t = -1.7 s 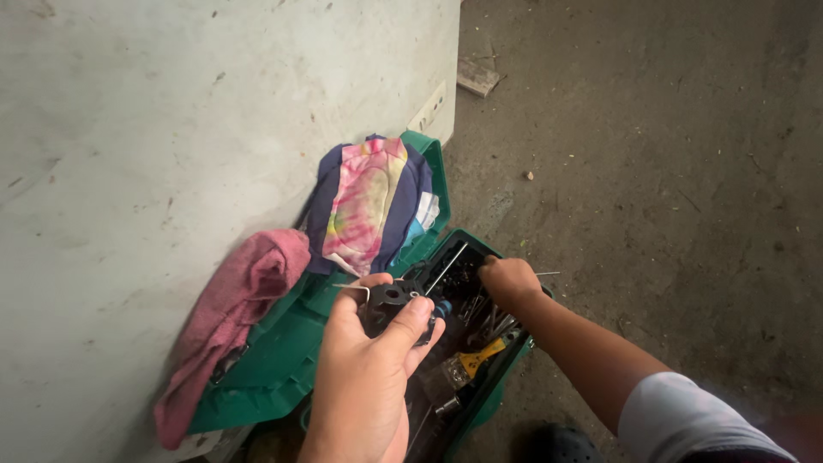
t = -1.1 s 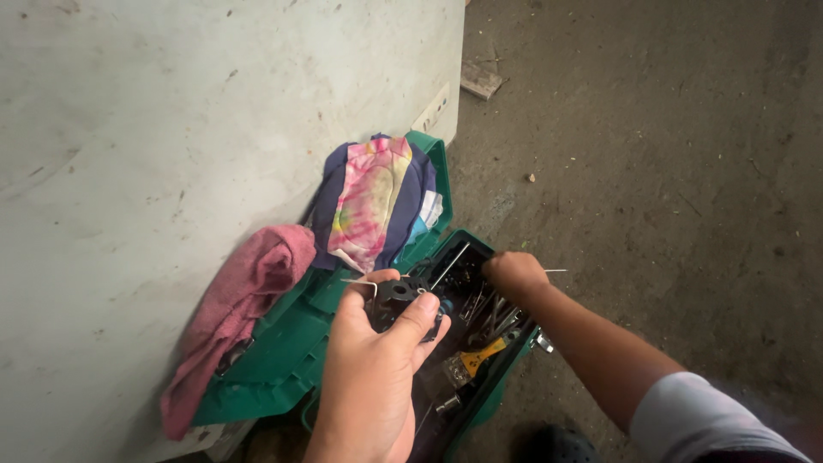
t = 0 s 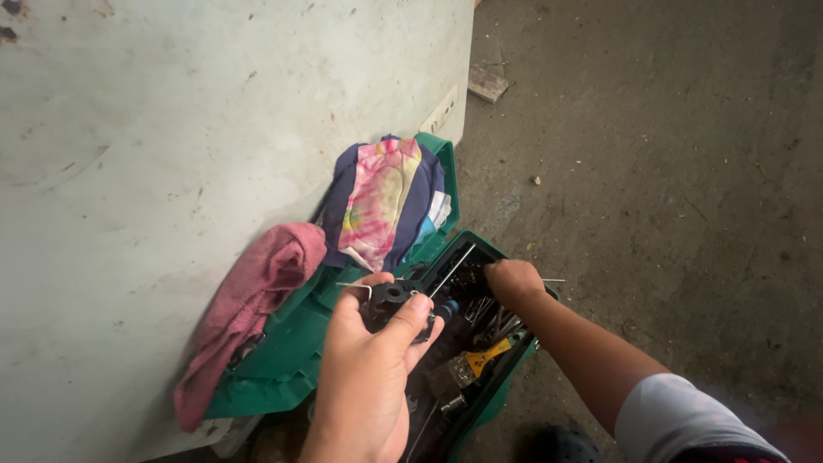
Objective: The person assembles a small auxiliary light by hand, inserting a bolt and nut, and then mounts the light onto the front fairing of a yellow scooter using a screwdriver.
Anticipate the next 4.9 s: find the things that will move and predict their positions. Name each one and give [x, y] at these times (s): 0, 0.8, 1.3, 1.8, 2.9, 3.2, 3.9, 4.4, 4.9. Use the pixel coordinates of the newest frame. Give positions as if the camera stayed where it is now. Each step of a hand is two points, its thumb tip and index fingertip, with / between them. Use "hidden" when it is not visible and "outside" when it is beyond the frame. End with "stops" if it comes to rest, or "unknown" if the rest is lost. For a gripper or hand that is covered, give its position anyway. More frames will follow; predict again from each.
right hand: [500, 283]/[499, 281] [495, 283]/[495, 279] [504, 280]/[504, 279] [498, 278]/[501, 277] [496, 289]/[496, 280] [499, 278]/[501, 274] [501, 280]/[504, 277] [499, 283]/[495, 276] [487, 285]/[479, 269]

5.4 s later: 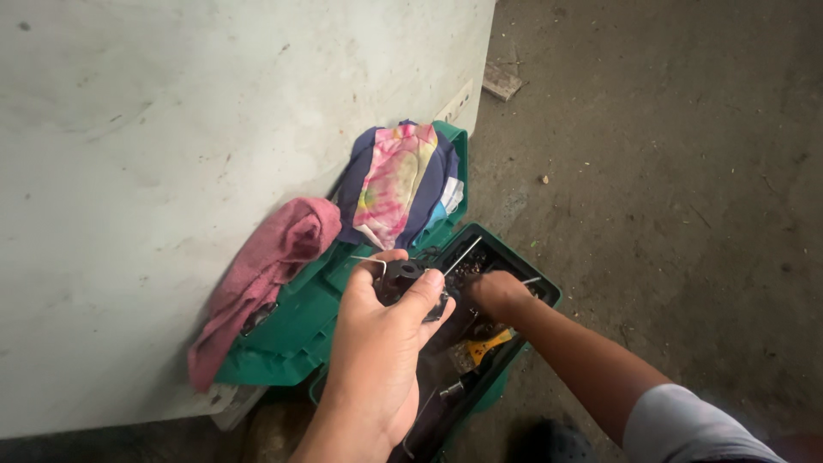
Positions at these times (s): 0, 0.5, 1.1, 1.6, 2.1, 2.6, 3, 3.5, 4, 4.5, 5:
small black auxiliary light with metal bracket: [410, 286] [421, 290] [467, 266] [475, 277] [491, 292] [523, 284] [521, 278] [532, 264] [544, 269] [535, 265] [537, 264]
long silver Allen key: [529, 280] [529, 281] [577, 271] [643, 224] [590, 399] [610, 398] [641, 384] [618, 373] [610, 373] [595, 375] [594, 375]
small metal bolt: hidden hidden hidden [589, 219] [525, 381] [534, 392] [544, 364] [545, 349] hidden hidden hidden
left hand: [433, 270]/[407, 250] [412, 265]/[410, 251] [451, 247]/[442, 245] [436, 255]/[473, 275] [453, 274]/[524, 287] [474, 283]/[568, 266] [469, 273]/[559, 250] [483, 266]/[583, 250] [509, 272]/[588, 256] [499, 271]/[572, 252] [507, 268]/[591, 254]
right hand: [485, 301]/[482, 300] [487, 307]/[472, 296] [505, 270]/[500, 262] [600, 226]/[593, 207] [543, 396]/[532, 370] [551, 403]/[532, 376] [574, 388]/[544, 348] [583, 378]/[558, 338] [559, 373]/[540, 344] [565, 378]/[533, 330] [573, 387]/[540, 340]

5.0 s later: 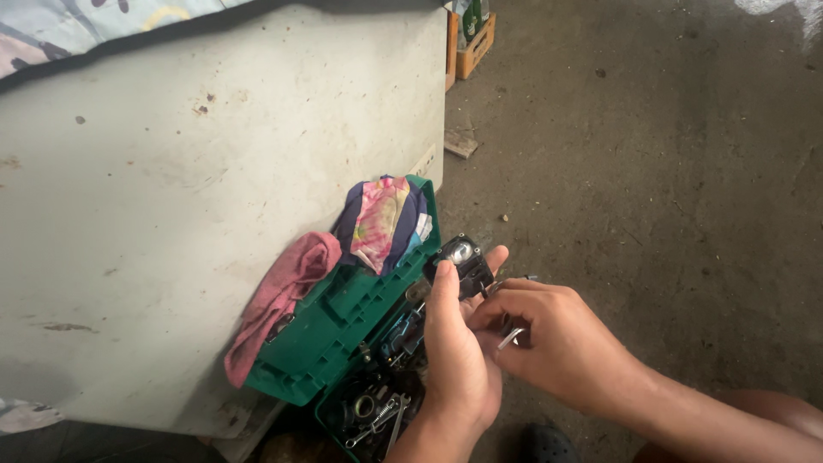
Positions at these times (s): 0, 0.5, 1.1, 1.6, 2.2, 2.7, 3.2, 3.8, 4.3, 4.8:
small black auxiliary light with metal bracket: [463, 265] [459, 269] [464, 274] [472, 276] [472, 274] [470, 274] [467, 272] [483, 261] [482, 269] [482, 270]
long silver Allen key: [511, 338] [513, 359] [545, 313] [556, 298] [548, 327] [539, 337] [540, 324] [564, 293] [581, 292] [569, 288]
small metal bolt: hidden hidden [489, 294] [496, 288] [496, 286] [492, 285] [497, 279] [513, 264] stops
left hand: [441, 269]/[499, 255] [429, 275]/[489, 259] [435, 275]/[485, 265] [456, 277]/[495, 287] [461, 274]/[491, 297] [459, 275]/[483, 304] [474, 284]/[466, 280] [496, 296]/[462, 266] [514, 302]/[463, 246] [515, 304]/[464, 243]
right hand: [498, 351]/[472, 319] [498, 359]/[471, 331] [501, 301]/[493, 285] [503, 295]/[499, 284] [501, 290]/[506, 276] [491, 295]/[501, 277] [493, 286]/[511, 281] [515, 273]/[524, 267] [517, 274]/[516, 259] [514, 272]/[518, 263]

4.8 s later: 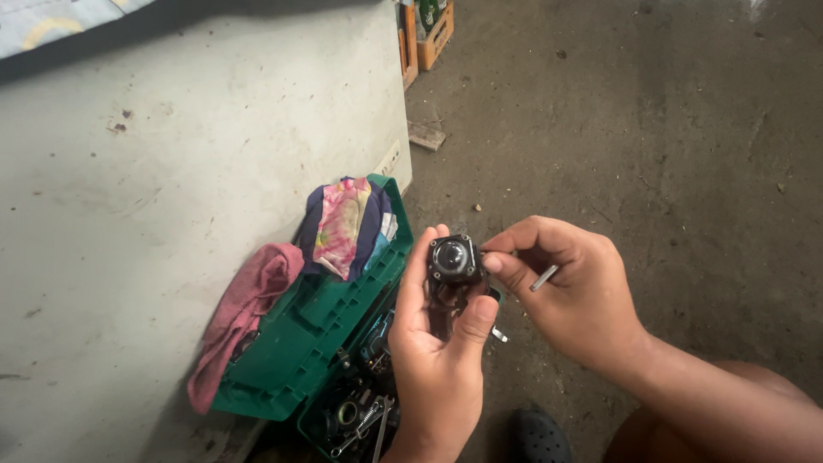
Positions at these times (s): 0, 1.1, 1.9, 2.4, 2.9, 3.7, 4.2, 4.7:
long silver Allen key: [544, 278] [530, 292] [537, 281] [528, 283] [521, 281] [525, 286] [527, 289] [522, 263]
right hand: [488, 263]/[492, 254] [490, 266]/[497, 264] [483, 277]/[482, 265] [481, 271]/[486, 272] [482, 265]/[489, 276] [482, 270]/[488, 275] [488, 268]/[491, 268] [494, 263]/[491, 251]

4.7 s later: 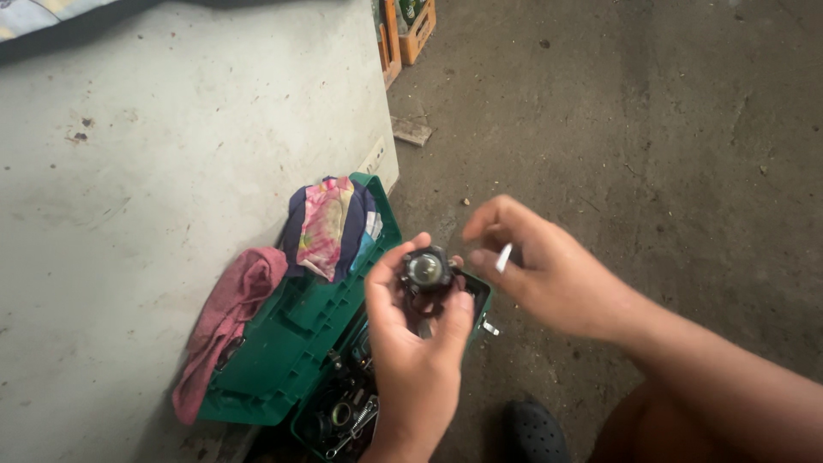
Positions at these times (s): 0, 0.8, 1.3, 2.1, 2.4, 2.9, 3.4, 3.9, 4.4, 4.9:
small black auxiliary light with metal bracket: [427, 274] [431, 273] [424, 273] [436, 274] [436, 270] [433, 269] [429, 282] [397, 264] [411, 265] [400, 257]
long silver Allen key: [504, 257] [481, 259] [486, 264] [531, 341] [534, 330] [514, 333] [479, 349] [470, 263] [471, 220] [459, 261]
small metal bolt: [455, 261] [452, 264] [451, 265] hidden hidden hidden hidden [422, 262] [439, 266] [428, 258]
left hand: [463, 297]/[418, 246] [440, 289]/[431, 244] [455, 288]/[429, 239] [465, 290]/[423, 228] [465, 285]/[419, 225] [453, 283]/[415, 224] [453, 291]/[432, 240] [430, 277]/[401, 230] [442, 290]/[418, 234] [425, 280]/[401, 225]
right hand: [476, 259]/[473, 247] [485, 263]/[467, 246] [481, 281]/[479, 265] [479, 258]/[481, 290] [482, 253]/[484, 287] [472, 255]/[477, 288] [466, 263]/[458, 297] [469, 269]/[452, 258] [470, 247]/[459, 247] [462, 270]/[467, 270]

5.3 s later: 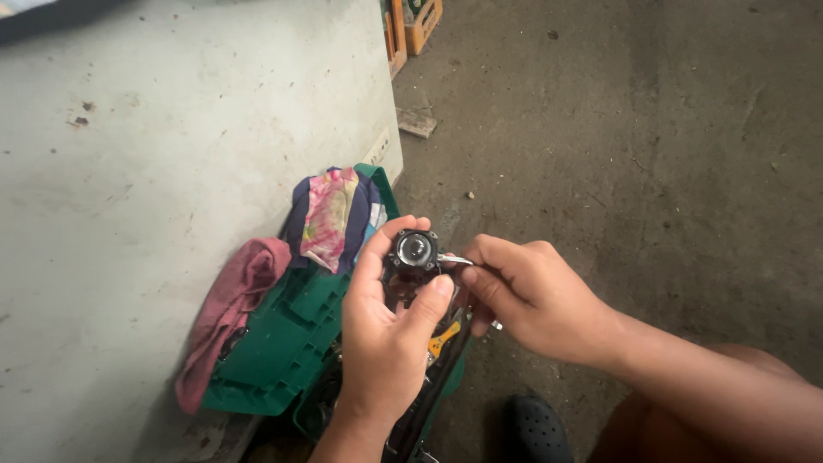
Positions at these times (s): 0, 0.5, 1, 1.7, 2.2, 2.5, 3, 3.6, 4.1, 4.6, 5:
small black auxiliary light with metal bracket: [414, 256] [338, 255] [365, 289] [360, 296] [362, 299] [362, 297] [354, 292] [354, 295] [351, 295] [358, 285] [380, 288]
long silver Allen key: [463, 261] [493, 285] [453, 297] hidden hidden hidden [420, 333] stops
yellow-handled paintbrush: [436, 345] [436, 345] [436, 345] [436, 345] [436, 345] [436, 345] [436, 345] [428, 350] [405, 403] [387, 422] [387, 422]
left hand: [443, 281]/[421, 225] [365, 251]/[344, 225] [387, 320]/[376, 250] [370, 327]/[367, 265] [370, 333]/[368, 267] [374, 335]/[366, 258] [372, 323]/[352, 259] [365, 325]/[355, 267] [362, 329]/[355, 269] [376, 315]/[358, 253] [401, 325]/[381, 257]
right hand: [464, 275]/[470, 291] [492, 244]/[501, 263] [452, 266]/[455, 273] [433, 340]/[423, 327] [449, 335]/[447, 329] [435, 324]/[434, 324] [451, 275]/[450, 273] [456, 338]/[443, 330] [426, 383]/[412, 380] [392, 226]/[385, 236] [395, 305]/[376, 242]

